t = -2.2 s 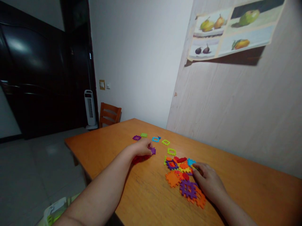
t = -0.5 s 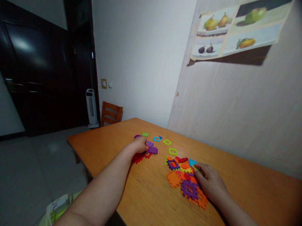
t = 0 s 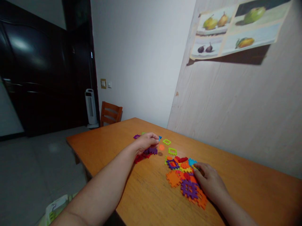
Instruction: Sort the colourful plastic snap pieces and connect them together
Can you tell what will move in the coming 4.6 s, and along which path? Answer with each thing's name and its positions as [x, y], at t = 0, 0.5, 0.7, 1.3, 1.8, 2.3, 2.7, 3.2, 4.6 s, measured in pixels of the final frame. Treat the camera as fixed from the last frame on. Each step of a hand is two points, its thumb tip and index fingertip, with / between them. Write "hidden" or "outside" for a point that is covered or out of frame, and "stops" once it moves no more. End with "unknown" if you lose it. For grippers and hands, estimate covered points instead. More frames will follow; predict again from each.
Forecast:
dark purple square tile: [152, 151] [154, 150] [155, 145] [165, 146] [178, 152] stops
purple square frame: hidden hidden hidden hidden [166, 158] [175, 161] [183, 164] [183, 164] hidden
light purple solid square tile: [149, 144] [149, 144] [149, 144] [149, 144] [149, 144] [149, 144] [150, 144] [150, 144] [182, 165]
small orange round piece: [161, 148] [170, 157] [170, 157] [170, 157] hidden hidden hidden hidden hidden
left hand: [158, 142]/[157, 141] [153, 154]/[153, 152] [155, 146]/[154, 148] [164, 141]/[162, 146] [171, 146]/[171, 144] [175, 151]/[174, 147] [161, 136]/[161, 136] [150, 143]/[148, 141] [147, 153]/[146, 150]

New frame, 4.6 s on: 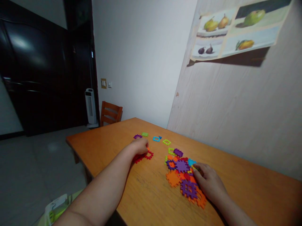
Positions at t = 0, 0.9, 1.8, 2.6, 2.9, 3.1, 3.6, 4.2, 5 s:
purple square tile with patterned centre: [143, 150] [143, 150] [143, 150] [143, 150] [147, 149] [149, 149] [153, 149] [165, 159] [165, 159]
red square frame: [149, 155] hidden [152, 153] [179, 158] stops
left hand: [147, 153]/[147, 150] [158, 158]/[157, 152] [153, 160]/[151, 153] [152, 138]/[150, 139] [145, 153]/[144, 149] [145, 153]/[145, 149] [155, 143]/[155, 142] [154, 134]/[154, 135] [140, 164]/[139, 154]

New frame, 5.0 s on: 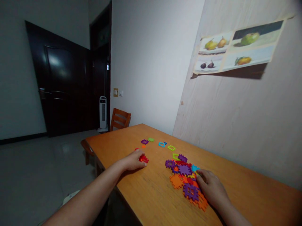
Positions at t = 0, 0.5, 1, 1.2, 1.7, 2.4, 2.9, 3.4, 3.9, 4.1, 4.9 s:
red patterned square tile: [143, 159] [153, 157] [170, 155] [171, 168] stops
lime green square frame: [172, 148] [172, 148] [172, 148] [172, 148] [172, 148] [173, 149] [181, 154] [177, 158] stops
light blue square frame: [162, 144] [162, 144] [162, 144] [162, 144] [162, 144] [162, 144] [163, 145] [164, 146] [168, 152] [169, 152] [169, 157]
left hand: [147, 165]/[146, 157] [156, 165]/[151, 155] [172, 150]/[167, 151] [178, 147]/[175, 152] [174, 156]/[174, 155] [173, 152]/[171, 152] [177, 141]/[175, 146] [165, 148]/[164, 147] [163, 146]/[163, 147] [168, 151]/[165, 151] [166, 150]/[167, 147]

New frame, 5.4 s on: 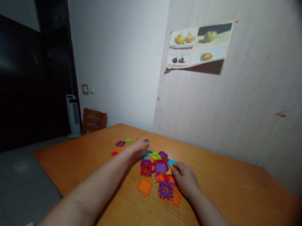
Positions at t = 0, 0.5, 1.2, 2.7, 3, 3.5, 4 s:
orange gear wheel: hidden hidden [121, 165] [121, 165] [121, 165] [126, 166] [137, 167]
left hand: [148, 146]/[149, 145] [129, 146]/[129, 147] [123, 163]/[123, 159] [123, 154]/[124, 154] [122, 167]/[124, 162] [125, 171]/[125, 165] [135, 172]/[135, 166]

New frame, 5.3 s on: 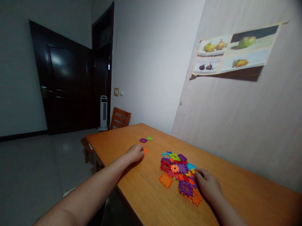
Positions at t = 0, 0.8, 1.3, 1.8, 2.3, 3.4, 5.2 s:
small orange snap piece: hidden hidden hidden hidden [146, 150] hidden [148, 156]
left hand: [142, 153]/[142, 155] [145, 153]/[143, 152] [146, 149]/[145, 153] [156, 142]/[158, 144] [146, 154]/[144, 154] [160, 142]/[162, 143] [148, 160]/[147, 157]

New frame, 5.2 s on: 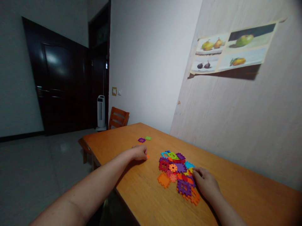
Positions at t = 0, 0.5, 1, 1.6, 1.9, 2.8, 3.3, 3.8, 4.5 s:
small orange snap piece: [147, 156] [161, 151] hidden hidden hidden hidden hidden hidden hidden
left hand: [147, 160]/[145, 157] [162, 147]/[160, 147] unknown

